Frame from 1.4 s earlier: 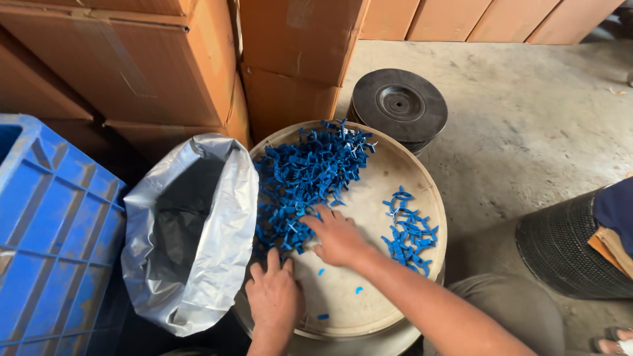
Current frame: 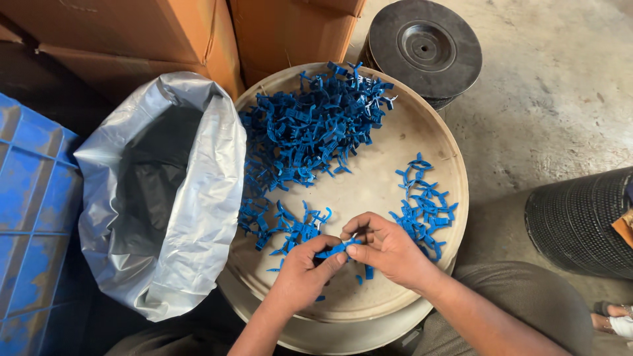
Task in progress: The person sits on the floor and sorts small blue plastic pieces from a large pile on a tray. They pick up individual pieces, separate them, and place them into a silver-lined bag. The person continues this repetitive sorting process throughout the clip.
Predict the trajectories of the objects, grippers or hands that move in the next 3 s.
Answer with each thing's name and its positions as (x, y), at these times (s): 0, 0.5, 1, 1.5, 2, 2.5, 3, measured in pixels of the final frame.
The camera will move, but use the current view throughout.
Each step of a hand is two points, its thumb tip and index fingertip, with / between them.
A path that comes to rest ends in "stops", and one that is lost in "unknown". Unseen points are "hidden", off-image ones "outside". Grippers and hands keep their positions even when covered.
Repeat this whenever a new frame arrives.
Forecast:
blue plastic clip strip: (334, 249) (311, 248) (310, 243) (317, 249) (341, 210) hidden hidden
left hand: (344, 259)/(343, 251) (320, 245)/(326, 241) (328, 252)/(325, 249) (326, 264)/(325, 244) (342, 282)/(338, 242) (328, 251)/(314, 260) (346, 267)/(333, 276)
right hand: (351, 249)/(347, 235) (353, 245)/(345, 240) (364, 231)/(377, 227) (355, 260)/(356, 252) (353, 237)/(357, 238) (349, 266)/(359, 257) (344, 261)/(348, 249)

